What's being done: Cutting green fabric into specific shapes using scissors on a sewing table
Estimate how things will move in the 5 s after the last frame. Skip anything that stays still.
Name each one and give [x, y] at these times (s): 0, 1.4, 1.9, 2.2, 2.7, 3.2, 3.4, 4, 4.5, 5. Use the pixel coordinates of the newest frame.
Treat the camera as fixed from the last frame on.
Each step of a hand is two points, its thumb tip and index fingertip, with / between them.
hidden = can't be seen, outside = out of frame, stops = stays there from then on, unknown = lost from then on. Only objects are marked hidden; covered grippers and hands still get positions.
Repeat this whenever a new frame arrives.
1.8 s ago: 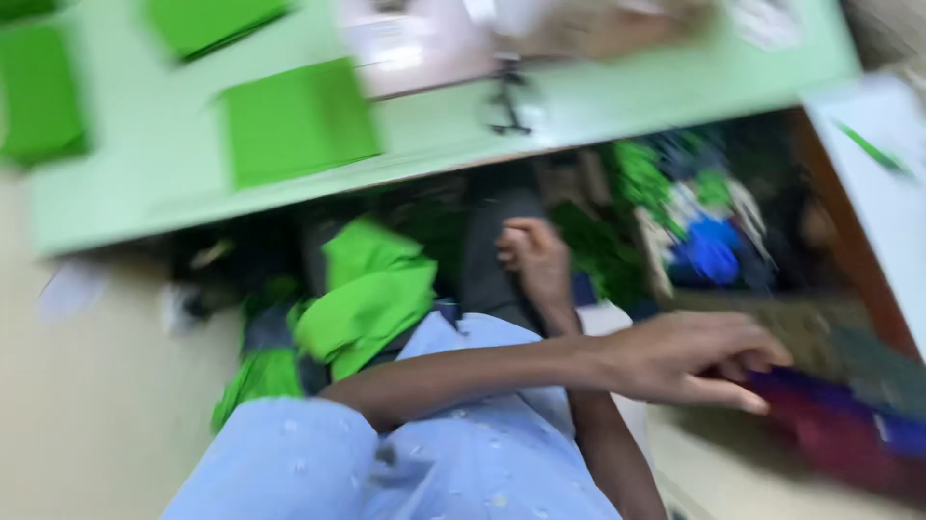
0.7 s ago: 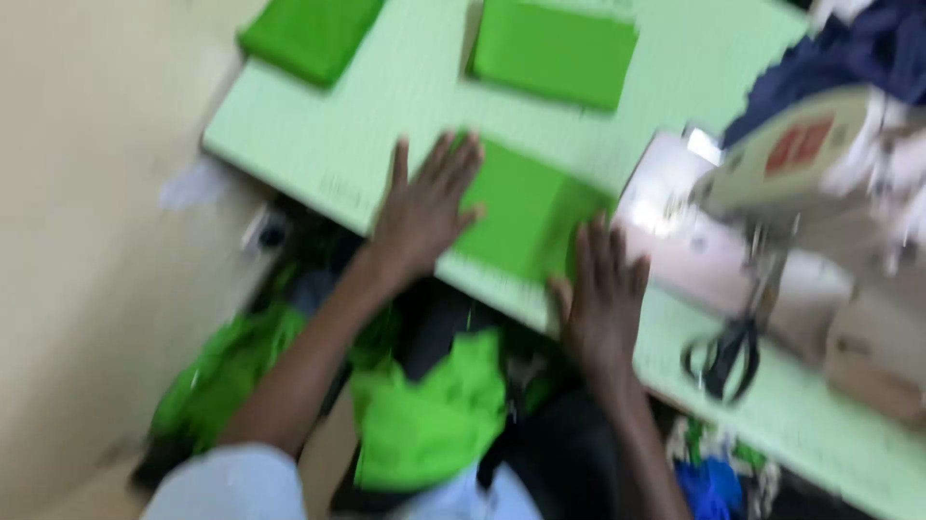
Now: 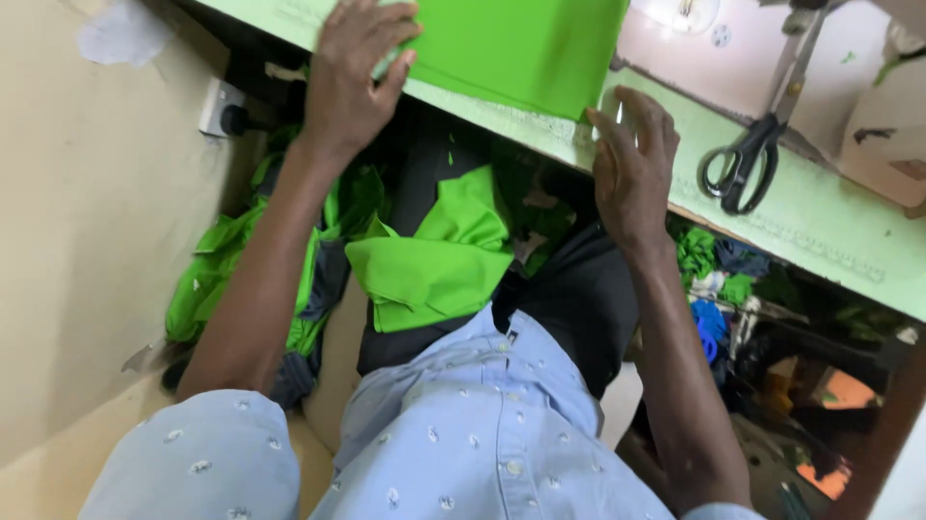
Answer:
folded green fabric piece: [514, 46] [516, 100] [583, 126] [577, 125] [588, 134] [553, 111] [548, 100] [556, 96] stops
right hand: [602, 138]/[592, 112] [623, 127]/[595, 121] [665, 142]/[642, 134] [655, 148]/[639, 137] [651, 151]/[641, 139] [658, 146]/[635, 134] [647, 141]/[635, 132] stops

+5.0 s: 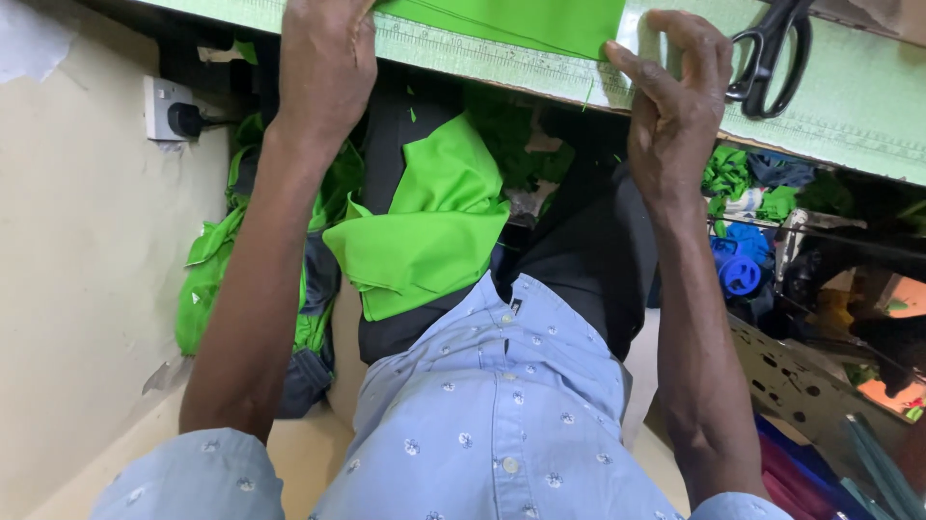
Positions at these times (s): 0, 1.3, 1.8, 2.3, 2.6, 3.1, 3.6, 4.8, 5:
folded green fabric piece: [514, 22] [505, 34] [506, 35] [494, 31] [494, 31] [497, 32] [518, 39] [528, 9] [535, 19]
left hand: [352, 15]/[377, 10] outside/[337, 22] outside/[320, 32] outside/[320, 32] outside/[318, 33] outside/[327, 34] [366, 6]/[363, 36] [373, 19]/[399, 6] [402, 52]/[440, 31]
right hand: [628, 55]/[608, 41] [628, 60]/[598, 52] [633, 62]/[597, 55] [658, 60]/[638, 43] [653, 62]/[630, 48] [637, 67]/[603, 48] [651, 64]/[623, 60] [634, 26]/[622, 18] [680, 7]/[657, 6]

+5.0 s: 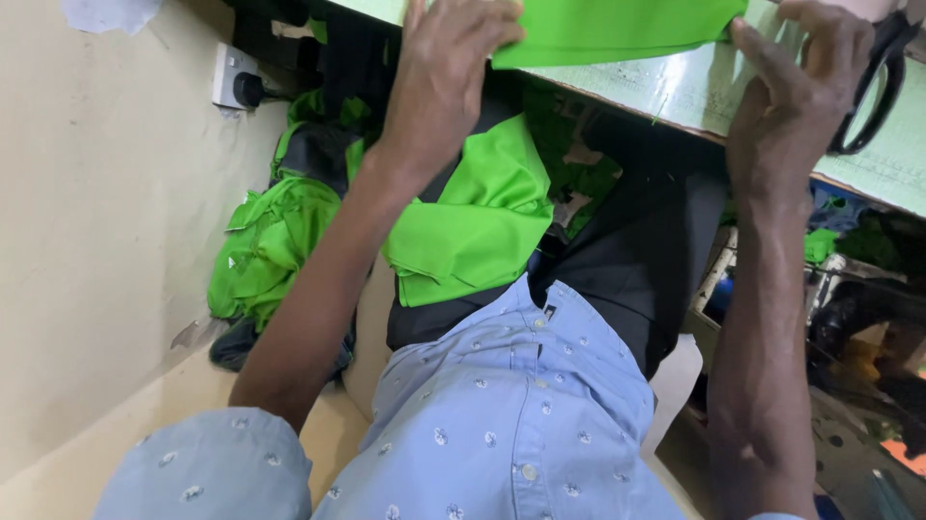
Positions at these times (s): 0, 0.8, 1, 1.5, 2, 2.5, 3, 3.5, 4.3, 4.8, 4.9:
folded green fabric piece: [615, 26] outside outside outside outside outside outside outside outside outside outside
black-handled scissors: [877, 79] [638, 219] [539, 230] [504, 157] [480, 131] [474, 103] [433, 27] outside [552, 193] [604, 191] [598, 180]
left hand: [477, 44]/[519, 27] [504, 74]/[507, 95] [507, 69]/[511, 92] [516, 55]/[514, 70] [515, 58]/[505, 80] [511, 54]/[501, 84] [512, 61]/[507, 79] [516, 70]/[504, 95] outside outside [559, 16]/outside
right hand: [764, 31]/[741, 27] [623, 288]/[611, 301] [563, 319]/[547, 338] [531, 265]/[526, 275] [523, 250]/[524, 253] [530, 232]/[543, 268] [522, 181]/[535, 224] [525, 138]/[528, 170] [570, 305]/[565, 326] [633, 290]/[595, 318] [636, 288]/[585, 325]

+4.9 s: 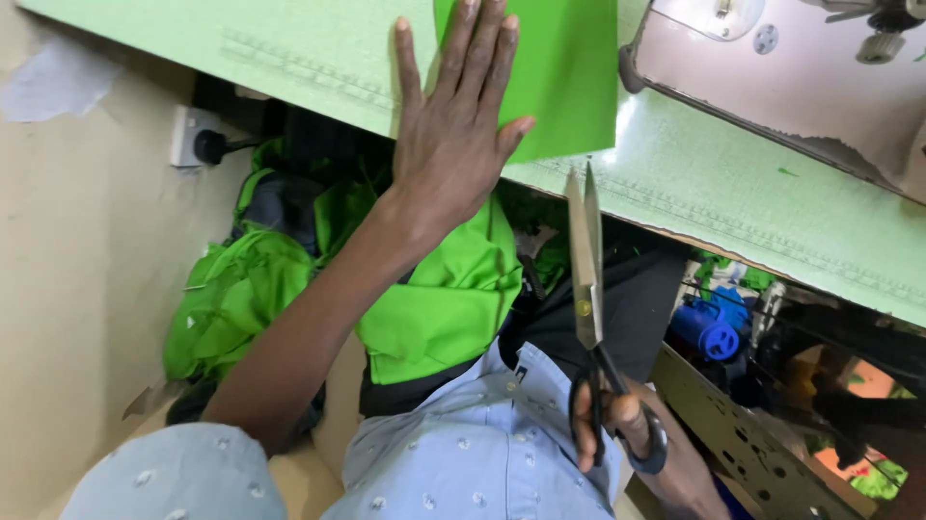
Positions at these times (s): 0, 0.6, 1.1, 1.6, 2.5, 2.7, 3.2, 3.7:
folded green fabric piece: [538, 72] [525, 85] [535, 93] [540, 69] [531, 80] [526, 91] [531, 90] [536, 89]
black-handled scissors: [592, 329] [584, 257] [581, 257] [582, 242] [583, 211] [580, 221] [587, 189] [592, 156]
left hand: [543, 114]/[517, 18] [382, 67]/[372, 2] [548, 96]/[513, 18] [553, 89]/outside [545, 145]/[513, 39] [542, 156]/[515, 52] [542, 156]/[516, 52] [543, 134]/[515, 48]
right hand: [619, 386]/[569, 405] [564, 325]/[548, 319] [563, 322]/[556, 326] [569, 305]/[552, 311] [552, 264]/[555, 289] [555, 275]/[557, 312] [558, 241]/[564, 280] [562, 213]/[571, 246]

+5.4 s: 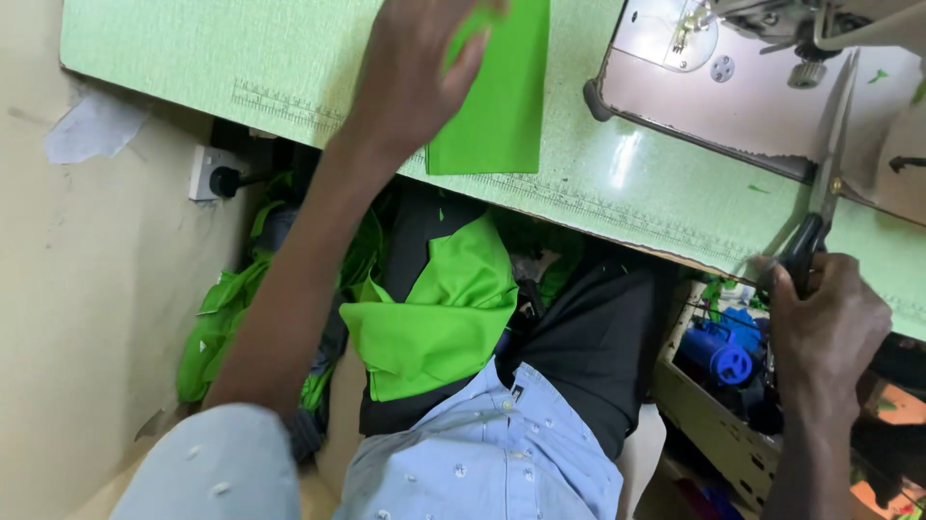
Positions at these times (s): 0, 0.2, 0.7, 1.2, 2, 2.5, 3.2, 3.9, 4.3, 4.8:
folded green fabric piece: [495, 87] [485, 80] [543, 4] outside hidden hidden hidden hidden hidden hidden
long green fabric strip: [427, 339] [427, 339] [427, 339] [427, 339] [427, 339] [445, 332] [467, 359] [509, 449] [477, 314] [519, 211]
left hand: [482, 31]/[497, 10] [444, 161]/[451, 139] [452, 41]/outside outside [348, 124]/[343, 140] [401, 324]/[402, 317] [441, 384]/[434, 365] [468, 428]/[488, 400] [420, 188]/[391, 174] [573, 85]/[553, 13]
right hand: [773, 267]/[814, 267] [668, 227]/[700, 210] outside outside [624, 202]/[629, 197] [495, 324]/[503, 315] [492, 407]/[495, 383] [529, 481]/[521, 469] [549, 440]/[544, 418] [556, 350]/[554, 358]

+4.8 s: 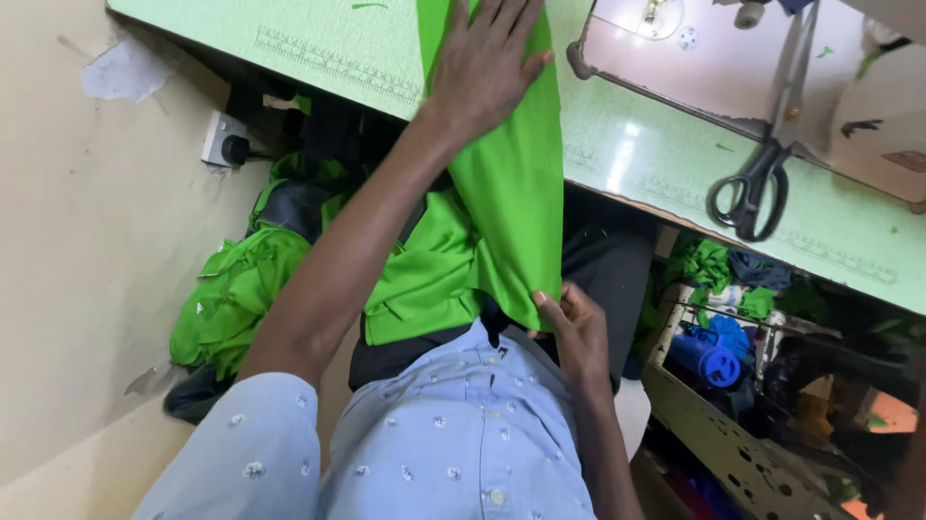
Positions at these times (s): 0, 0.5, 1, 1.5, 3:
long green fabric strip: [506, 166] [491, 102] [494, 111] [498, 97] [498, 74]
left hand: [556, 53]/outside [496, 245]/[498, 149] [488, 250]/[506, 238] [522, 237]/[533, 226] outside
right hand: [537, 296]/[536, 307] [514, 244]/[518, 217] [549, 264]/[566, 217] [503, 226]/[531, 184] [541, 132]/[569, 100]

